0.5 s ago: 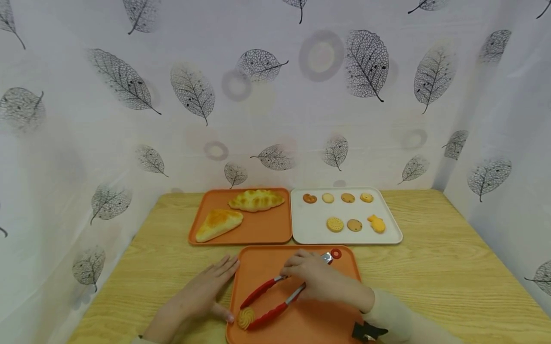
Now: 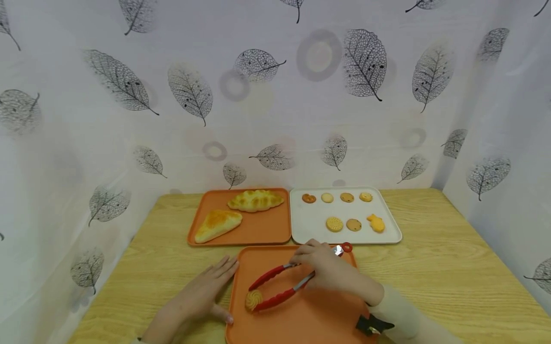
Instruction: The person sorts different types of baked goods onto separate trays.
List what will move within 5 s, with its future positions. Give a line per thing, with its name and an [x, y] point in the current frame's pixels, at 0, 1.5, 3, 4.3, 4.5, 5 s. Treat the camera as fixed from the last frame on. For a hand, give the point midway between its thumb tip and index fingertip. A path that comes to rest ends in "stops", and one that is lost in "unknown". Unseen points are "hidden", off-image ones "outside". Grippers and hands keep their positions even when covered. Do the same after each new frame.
red and steel tongs: [297, 275] [349, 219] [362, 217] [416, 266] [416, 266] [420, 269]
round ridged golden cookie: [253, 300] [306, 220] [313, 225] stops
right hand: [296, 277] [348, 221] [361, 219] [417, 268] [418, 268] [420, 272]

